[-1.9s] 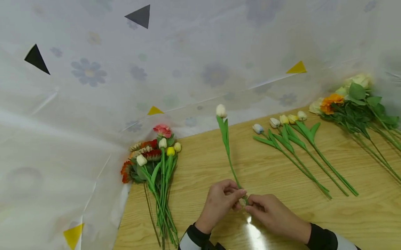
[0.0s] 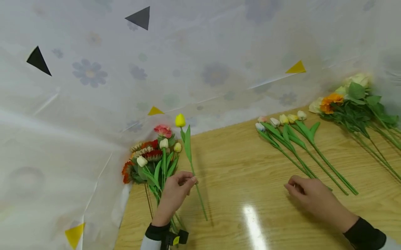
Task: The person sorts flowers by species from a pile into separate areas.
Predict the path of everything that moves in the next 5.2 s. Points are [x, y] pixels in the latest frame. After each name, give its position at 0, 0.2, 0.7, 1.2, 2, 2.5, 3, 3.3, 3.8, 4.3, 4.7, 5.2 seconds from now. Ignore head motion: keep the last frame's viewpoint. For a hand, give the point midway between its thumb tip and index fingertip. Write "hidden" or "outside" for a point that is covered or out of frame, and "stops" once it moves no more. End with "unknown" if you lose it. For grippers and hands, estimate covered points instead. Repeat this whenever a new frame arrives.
bright yellow tulip: [191, 163] [220, 174] [233, 165] [296, 139] [297, 145] stops
white tulip with spread leaves: [164, 174] [164, 174] [164, 174] [164, 174] [165, 177] [193, 149] [246, 159] [248, 161] [290, 136] [302, 143] stops
white tulip: [155, 192] [155, 192] [155, 192] [155, 192] [155, 192] [155, 192] [155, 192] [155, 192] [155, 192] [156, 183] [147, 175] [204, 175]
left hand: [200, 178] [228, 186] [239, 183] [181, 182] [169, 189] [201, 172] [254, 182] [258, 182] [210, 178] [168, 197] [159, 184] [216, 182]
right hand: [289, 189] [267, 205] [267, 208] [313, 173] [318, 175] [299, 180] [256, 205] [260, 205] [303, 172] [320, 177] [319, 176] [267, 199]

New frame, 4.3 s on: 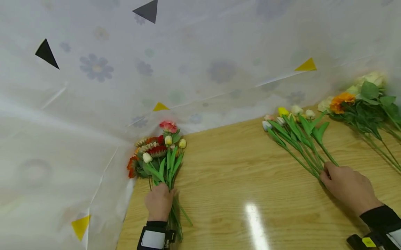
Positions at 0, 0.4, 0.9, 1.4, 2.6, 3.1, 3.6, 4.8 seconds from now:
white tulip: [162, 181] [152, 172] [211, 175] [255, 162] [310, 149] [312, 151] stops
blush pink tulip: hidden hidden hidden hidden [171, 175] [172, 177] [182, 159] [268, 138]
left hand: [172, 193] [164, 180] [221, 181] [235, 182] [168, 188] [170, 190] [190, 179] [230, 180]
right hand: [327, 178] [326, 178] [273, 199] [279, 196] [330, 179] [332, 176] [319, 177] [293, 181]

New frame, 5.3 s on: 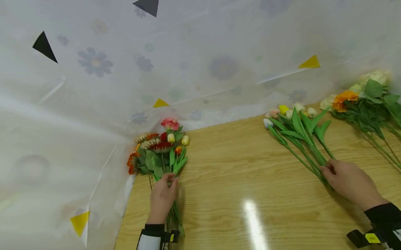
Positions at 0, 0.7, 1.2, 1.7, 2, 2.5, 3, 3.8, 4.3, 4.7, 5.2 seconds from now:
red gerbera daisy: [164, 167] [167, 170] [146, 155] [216, 162] [238, 162] [254, 154] stops
pale yellow tulip: [172, 167] [172, 167] [172, 167] [172, 167] [172, 167] [172, 167] [173, 172] [178, 150] [241, 139] [254, 133] [304, 132]
left hand: [179, 177] [174, 185] [157, 166] [226, 178] [248, 179] [223, 185] [177, 200] [185, 181] [242, 177] [260, 176] [203, 178]
right hand: [326, 174] [328, 178] [318, 177] [264, 203] [256, 210] [268, 185] [275, 187] [271, 195] [247, 203] [261, 200] [318, 185]

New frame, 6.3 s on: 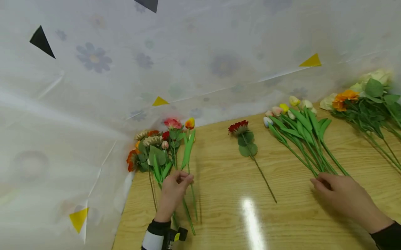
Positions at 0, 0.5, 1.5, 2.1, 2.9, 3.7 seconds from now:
orange tulip: [188, 163] [244, 161] [313, 141] stops
left hand: [197, 178] [253, 180] [185, 178] [181, 190] [178, 189] [186, 176]
right hand: [316, 186] [261, 211] [329, 177] [330, 180] [328, 181] [325, 180]

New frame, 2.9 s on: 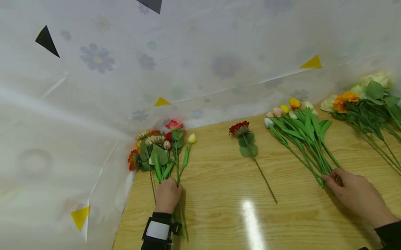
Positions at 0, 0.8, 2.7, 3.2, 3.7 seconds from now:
pink rose: [177, 156] [174, 146] hidden [391, 110] [391, 110]
red carnation: [171, 142] [171, 142] [171, 142] [180, 167] [191, 153]
orange flower with dark leaves: [370, 128] [370, 128] [370, 128] [363, 134] [356, 138]
left hand: [179, 189] [187, 176] [181, 189] [185, 189] [202, 178]

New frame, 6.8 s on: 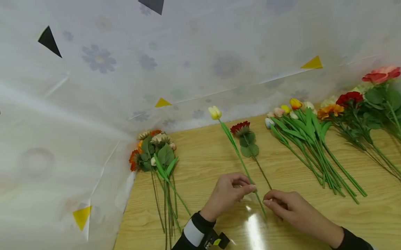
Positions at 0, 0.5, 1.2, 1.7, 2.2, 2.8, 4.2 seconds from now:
pale yellow tulip with one leaf: [241, 160] [275, 141] [297, 148] stops
cream white tulip: [167, 181] [167, 181] [167, 181] [164, 180] [170, 169] [249, 172] [312, 150]
left hand: [255, 187] [242, 180] [181, 191] [168, 193] [177, 180] [256, 184] [169, 189]
right hand: [270, 203] [289, 191] [319, 185] [316, 188] [315, 185] [264, 210] [326, 184]

